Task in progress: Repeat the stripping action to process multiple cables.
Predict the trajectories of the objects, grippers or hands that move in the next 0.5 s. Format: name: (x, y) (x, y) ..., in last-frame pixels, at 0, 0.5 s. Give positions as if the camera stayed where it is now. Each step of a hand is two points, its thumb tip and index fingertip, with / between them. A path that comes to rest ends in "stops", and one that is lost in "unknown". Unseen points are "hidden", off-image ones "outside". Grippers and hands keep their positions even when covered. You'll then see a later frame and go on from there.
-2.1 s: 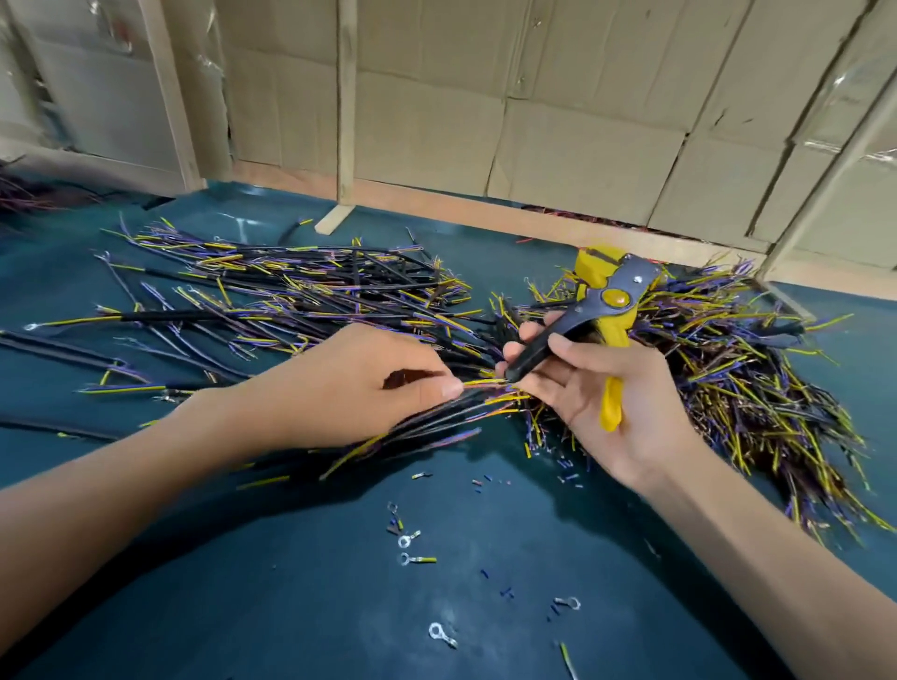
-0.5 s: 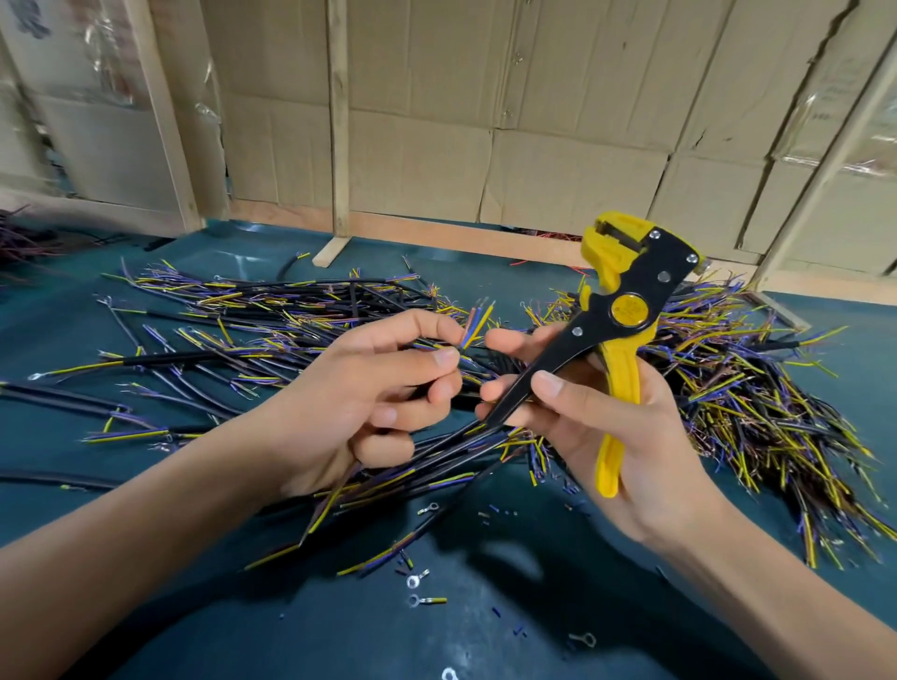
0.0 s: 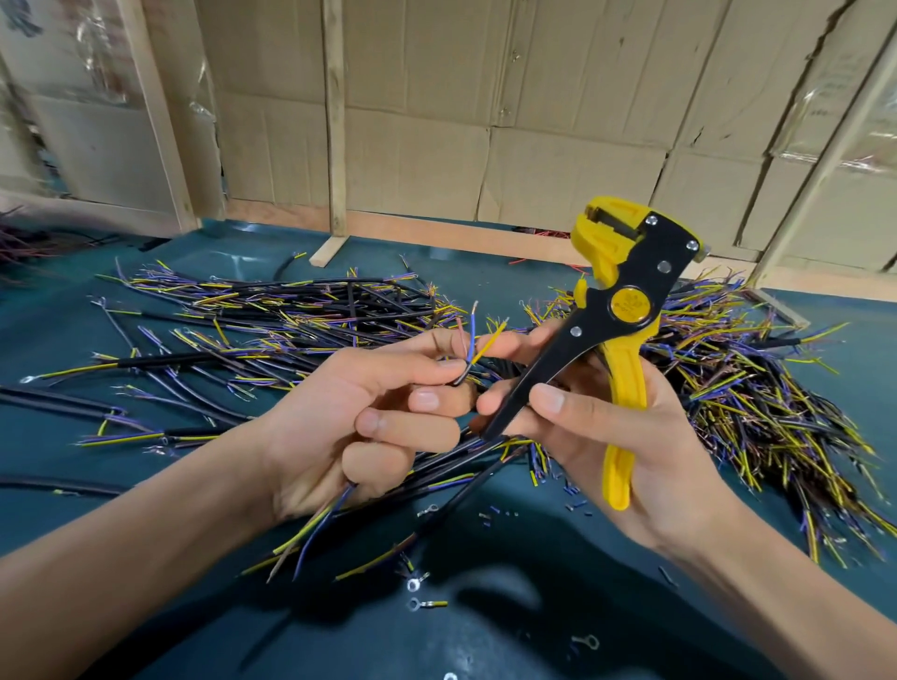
right hand: (543, 400)/(527, 346) (520, 419)/(513, 359)

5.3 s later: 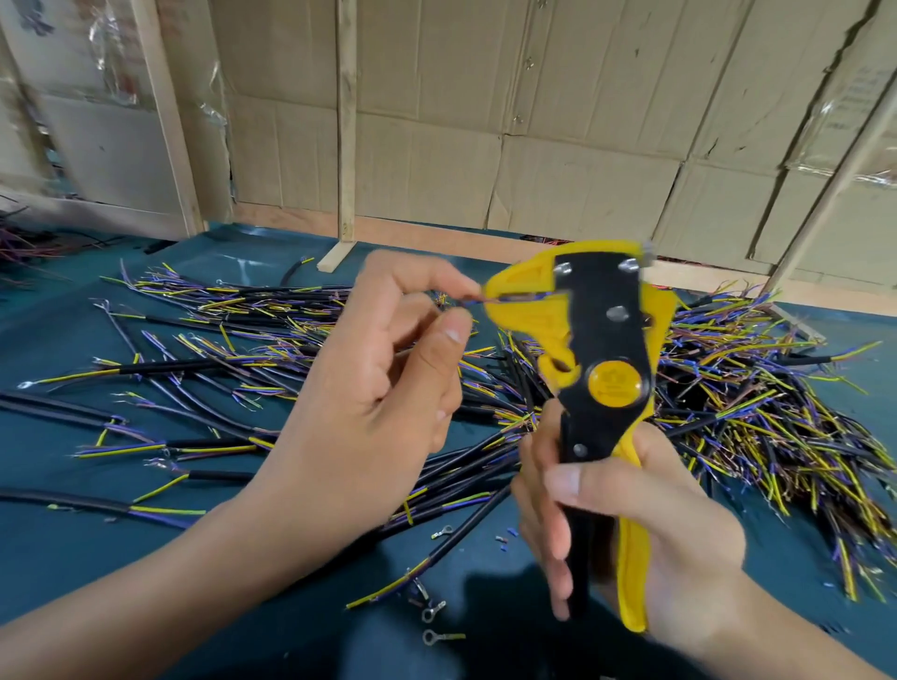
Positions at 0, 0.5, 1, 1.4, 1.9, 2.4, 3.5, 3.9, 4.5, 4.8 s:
yellow and black wire stripper: hidden (579, 410) (575, 415) (580, 408) (636, 359) (667, 333) hidden hidden hidden (599, 404)
short black three-wire cable: (421, 358) (399, 337) (403, 348) (415, 355) (408, 349) (460, 385) hidden hidden hidden (421, 363)
left hand: (459, 324)/(475, 304) (438, 301)/(451, 289) (447, 319)/(464, 292) (457, 326)/(441, 304) (450, 330)/(430, 292) (489, 390)/(510, 360) unknown

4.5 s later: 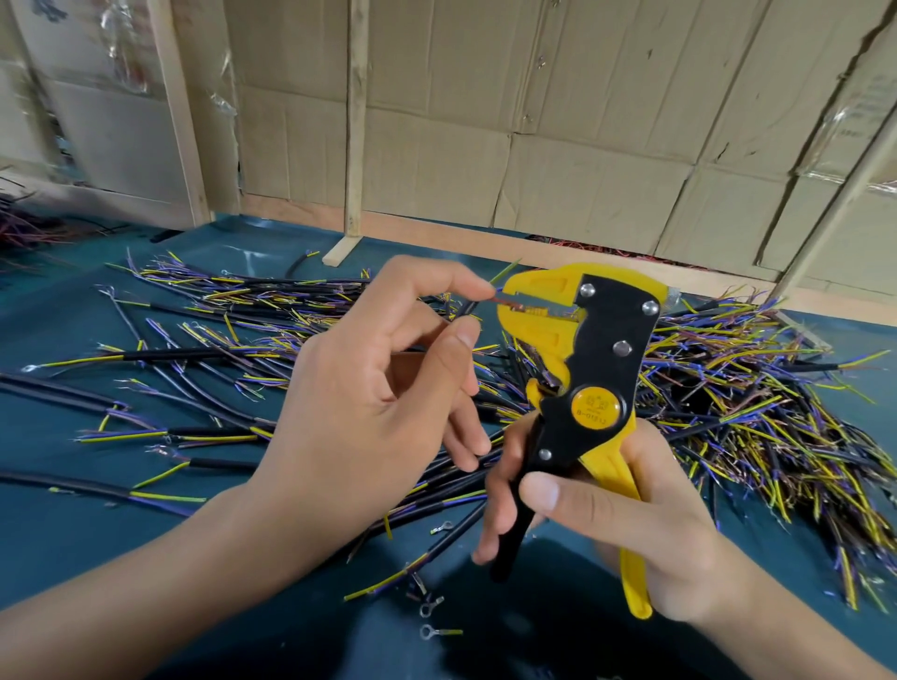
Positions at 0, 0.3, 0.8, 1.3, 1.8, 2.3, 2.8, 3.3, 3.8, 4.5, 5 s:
yellow and black wire stripper: hidden (605, 404) (625, 376) (646, 345) outside (733, 318) (689, 325) (726, 322) (680, 349) (693, 342) (689, 338)
short black three-wire cable: hidden (426, 357) (423, 360) (476, 383) (647, 334) hidden hidden hidden hidden hidden hidden
short black three-wire cable: hidden hidden hidden hidden (459, 453) (478, 382) (521, 425) (544, 414) (531, 375) (519, 374) (527, 370)

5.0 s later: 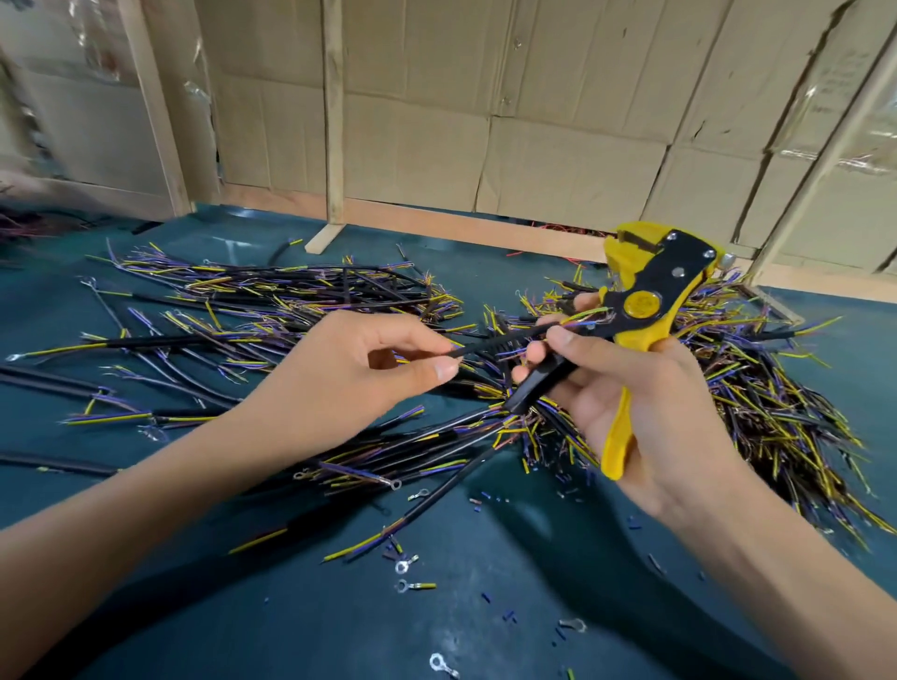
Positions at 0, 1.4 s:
short black three-wire cable: (493, 342) (450, 337)
left hand: (449, 369)/(458, 365) (447, 359)/(466, 325)
right hand: (548, 343)/(562, 305) (572, 324)/(564, 297)

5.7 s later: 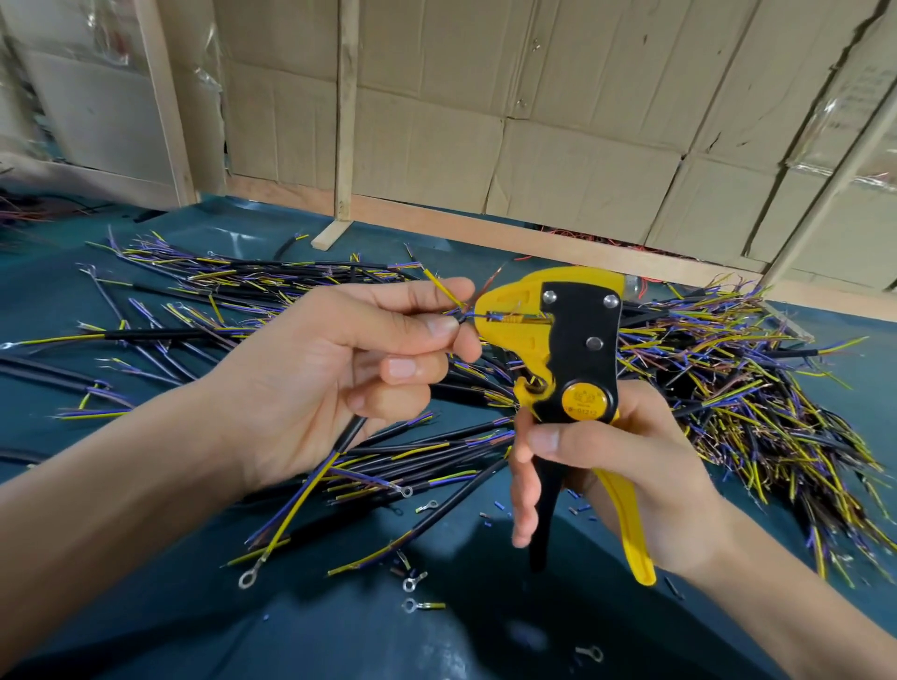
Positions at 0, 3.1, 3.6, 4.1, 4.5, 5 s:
yellow and black wire stripper: (583, 401) (634, 369) (698, 326) (863, 299) (731, 327) (693, 340)
short black three-wire cable: (385, 386) (414, 358) (497, 351) (626, 320) hidden hidden
left hand: (453, 342)/(483, 300) (424, 338)/(479, 364) (448, 357)/(455, 256) (447, 462)/(433, 443) (461, 466)/(449, 464) (453, 456)/(446, 448)
right hand: (528, 438)/(527, 463) (544, 383)/(534, 396) (591, 339)/(602, 341) (751, 285)/(791, 275) (633, 330)/(653, 332) (607, 352)/(615, 342)

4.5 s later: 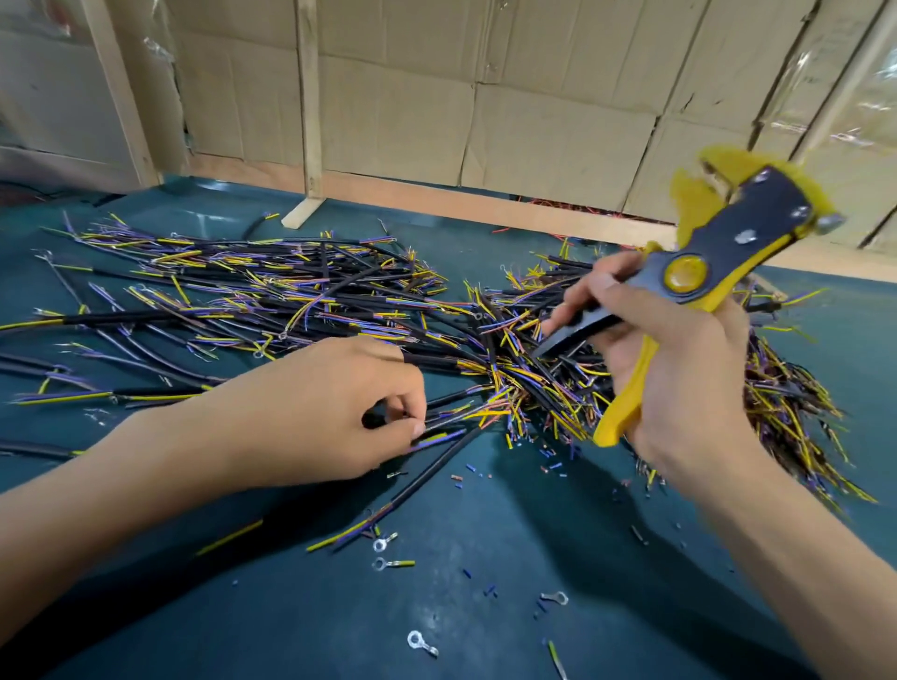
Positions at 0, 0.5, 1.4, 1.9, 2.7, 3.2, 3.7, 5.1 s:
yellow and black wire stripper: (684, 276) (653, 295) (554, 340) (554, 342) (574, 325) (541, 371) (541, 371) (535, 379)
short black three-wire cable: (423, 425) (421, 412) (368, 246) (366, 224) (363, 247) (319, 207) (304, 204) (275, 240)
left hand: (429, 430)/(418, 429) (421, 421)/(413, 413) (373, 241)/(381, 248) (423, 276)/(398, 246) (428, 318)/(440, 266) (405, 268)/(399, 227) (401, 258)/(382, 224) (403, 252)/(346, 234)
right hand: (592, 287)/(609, 286) (572, 312)/(578, 301) (469, 371)/(471, 364) (455, 395)/(469, 363) (503, 337)/(490, 348) (478, 388)/(458, 397) (480, 384)/(469, 398) (474, 381)/(463, 405)

